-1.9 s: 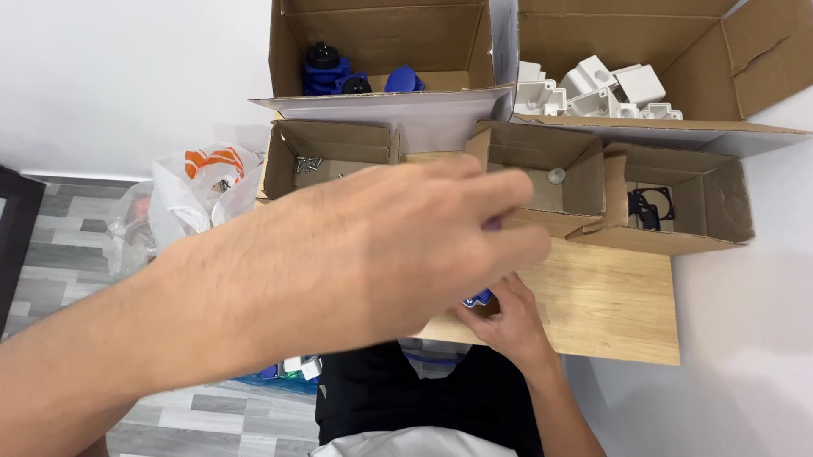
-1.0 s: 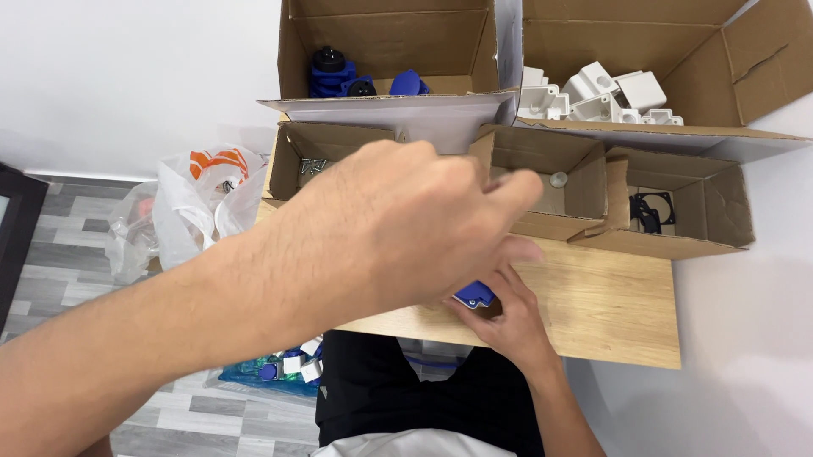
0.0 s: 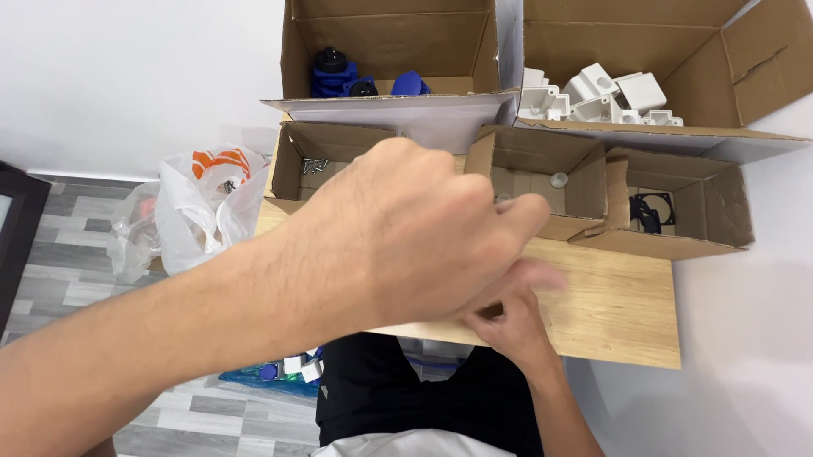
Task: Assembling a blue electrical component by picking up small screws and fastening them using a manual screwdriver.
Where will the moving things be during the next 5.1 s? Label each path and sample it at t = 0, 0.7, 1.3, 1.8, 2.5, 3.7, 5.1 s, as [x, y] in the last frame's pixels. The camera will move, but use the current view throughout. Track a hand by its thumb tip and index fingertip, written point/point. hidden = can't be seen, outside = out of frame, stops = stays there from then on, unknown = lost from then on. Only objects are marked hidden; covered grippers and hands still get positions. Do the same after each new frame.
orange-handled screwdriver: [503, 204] [501, 208] [499, 210] hidden hidden [505, 240] [272, 124]
left hand: [555, 280]/[465, 235] [420, 288]/[478, 318] [433, 240]/[473, 238] [400, 281]/[473, 304] [413, 271]/[473, 278] [598, 252]/[496, 267] [258, 135]/[244, 126]
right hand: [458, 308]/[476, 307] [464, 307]/[480, 304] [451, 302]/[460, 270] [457, 299]/[477, 304] [461, 301]/[470, 277] [478, 320]/[478, 291] [454, 306]/[454, 260]

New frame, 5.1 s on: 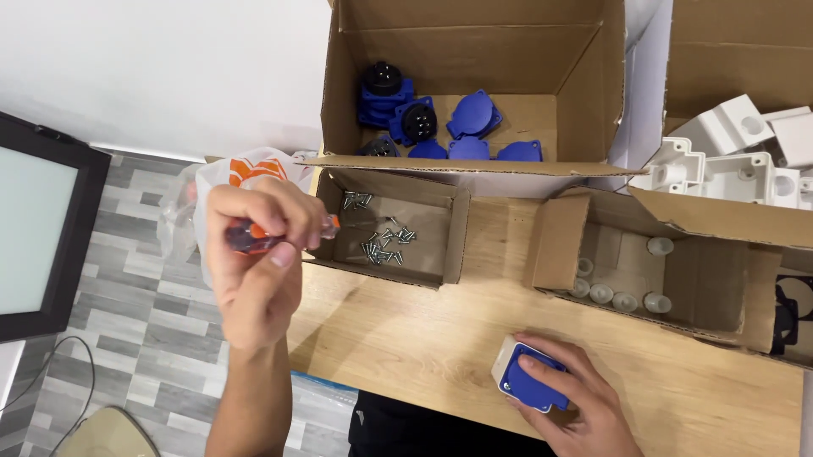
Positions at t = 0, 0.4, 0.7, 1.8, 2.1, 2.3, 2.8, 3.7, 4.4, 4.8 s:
orange-handled screwdriver: [305, 228] [291, 304] [365, 428] [444, 449] [444, 455] outside outside outside outside outside
small silver screw: [389, 218] [384, 254] [445, 317] outside outside outside outside [562, 436] [561, 419] [569, 431]
left hand: [286, 246]/[270, 235] [266, 359]/[240, 351] outside outside/[360, 443] outside/[365, 432] outside/[378, 440] outside [550, 437]/[536, 376] [554, 423]/[560, 373] [554, 425]/[562, 372]
right hand: [509, 403]/[517, 358] [507, 410]/[513, 360] [524, 422]/[545, 372] outside/[608, 445] outside outside outside outside outside outside

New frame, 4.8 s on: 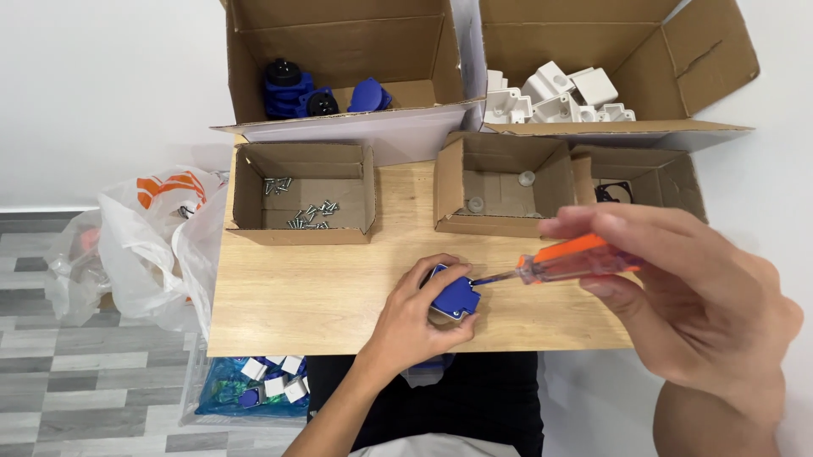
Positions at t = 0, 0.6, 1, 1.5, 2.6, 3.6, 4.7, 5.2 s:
orange-handled screwdriver: [546, 265] [544, 258] [547, 258] [544, 252] [560, 272] [542, 266] [530, 271] [519, 301]
small silver screw: [470, 283] [476, 283] [479, 284] [483, 286] [510, 298] hidden hidden hidden
left hand: [474, 316]/[470, 269] [474, 316]/[471, 270] [475, 316]/[472, 270] [476, 318]/[472, 269] [493, 334]/[468, 289] [494, 333]/[469, 290] [490, 335]/[469, 291] [488, 340]/[465, 291]
right hand: [596, 272]/[607, 222] [579, 259]/[570, 200] [569, 262]/[591, 193] [587, 252]/[578, 182] [552, 284]/[558, 220] [500, 282]/[529, 224] [477, 304]/[517, 223] [529, 306]/[491, 243]

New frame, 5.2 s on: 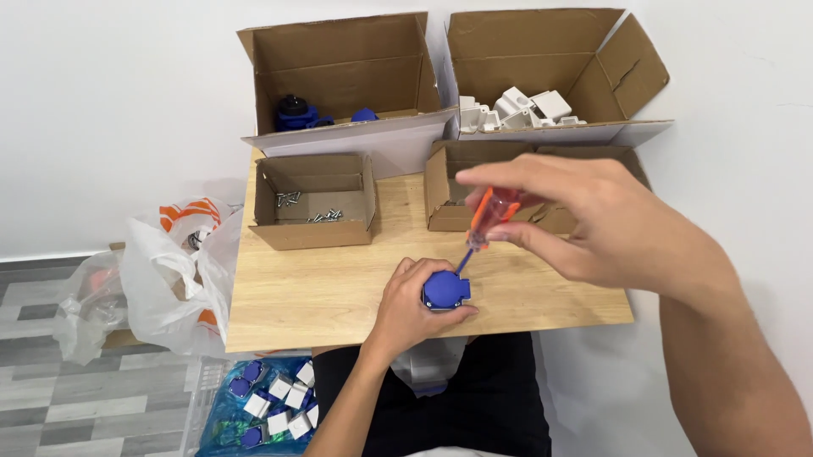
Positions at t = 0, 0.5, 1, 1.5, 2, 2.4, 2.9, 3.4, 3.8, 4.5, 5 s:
orange-handled screwdriver: [484, 225] [480, 232] [492, 256] [488, 254] [482, 252] [486, 246] [498, 252] [565, 210] [417, 172] [410, 193] [414, 192]
right hand: [493, 231]/[458, 181] [487, 214]/[466, 150] [479, 247]/[482, 189] [511, 247]/[475, 184] [475, 250]/[473, 196] [469, 216]/[512, 203] [490, 239]/[516, 195] [582, 158]/[654, 120] [431, 169]/[464, 130] [424, 193]/[437, 161] [425, 197]/[448, 161]

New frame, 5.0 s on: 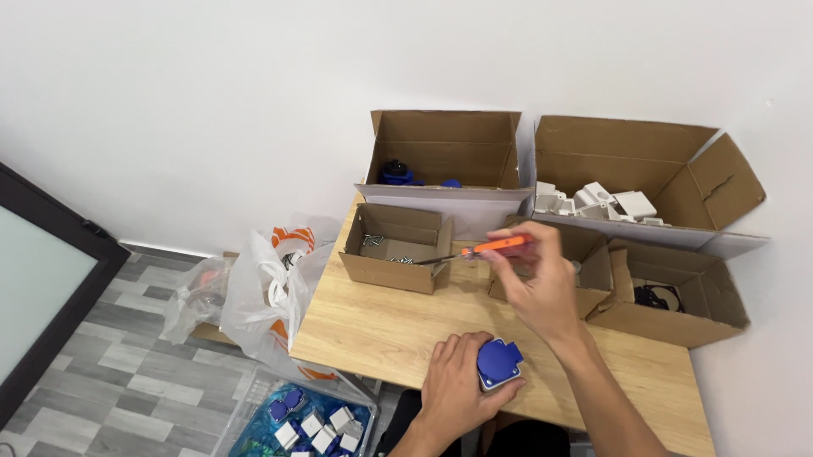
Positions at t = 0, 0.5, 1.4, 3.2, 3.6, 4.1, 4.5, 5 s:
orange-handled screwdriver: [475, 251] [451, 250] [525, 294] outside outside outside [641, 403] [570, 346]
small silver screw: hidden hidden [402, 258] [462, 455] outside outside [502, 396] [499, 362]
left hand: [523, 382]/[490, 340] [517, 385]/[488, 341] [421, 273]/[409, 247] [459, 454]/[460, 442] [472, 378]/[507, 329] [526, 393]/[525, 348] [505, 385]/[525, 344] [516, 394]/[514, 338]
right hand: [484, 258]/[509, 231] [460, 254]/[481, 235] [574, 313]/[602, 303] outside outside outside [676, 423]/[786, 407] [570, 352]/[642, 328]

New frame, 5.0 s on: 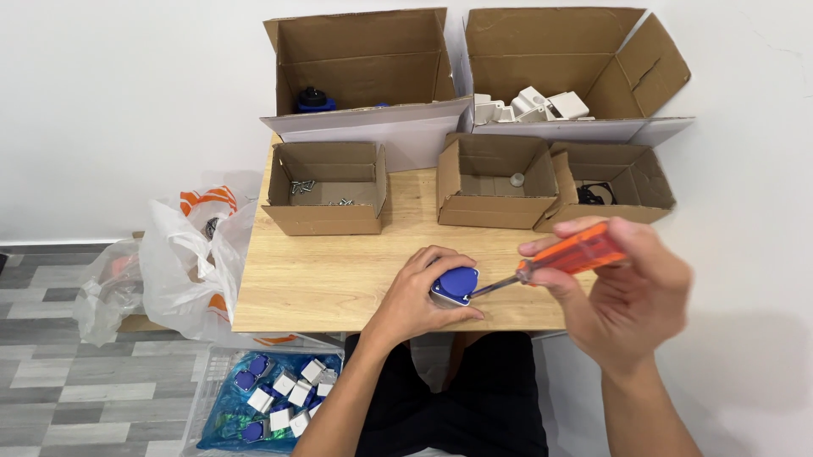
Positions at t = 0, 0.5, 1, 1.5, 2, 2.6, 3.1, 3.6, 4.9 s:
orange-handled screwdriver: [540, 267] [512, 259] [507, 255] [513, 257] [511, 255] [514, 253] [517, 260] [511, 257] [511, 256]
right hand: [539, 272]/[615, 234] [542, 265]/[559, 216] [513, 262]/[525, 211] [495, 266]/[539, 209] [527, 264]/[537, 198] [540, 256]/[530, 192] [519, 245]/[531, 202] [508, 263]/[520, 206] [533, 264]/[509, 200]

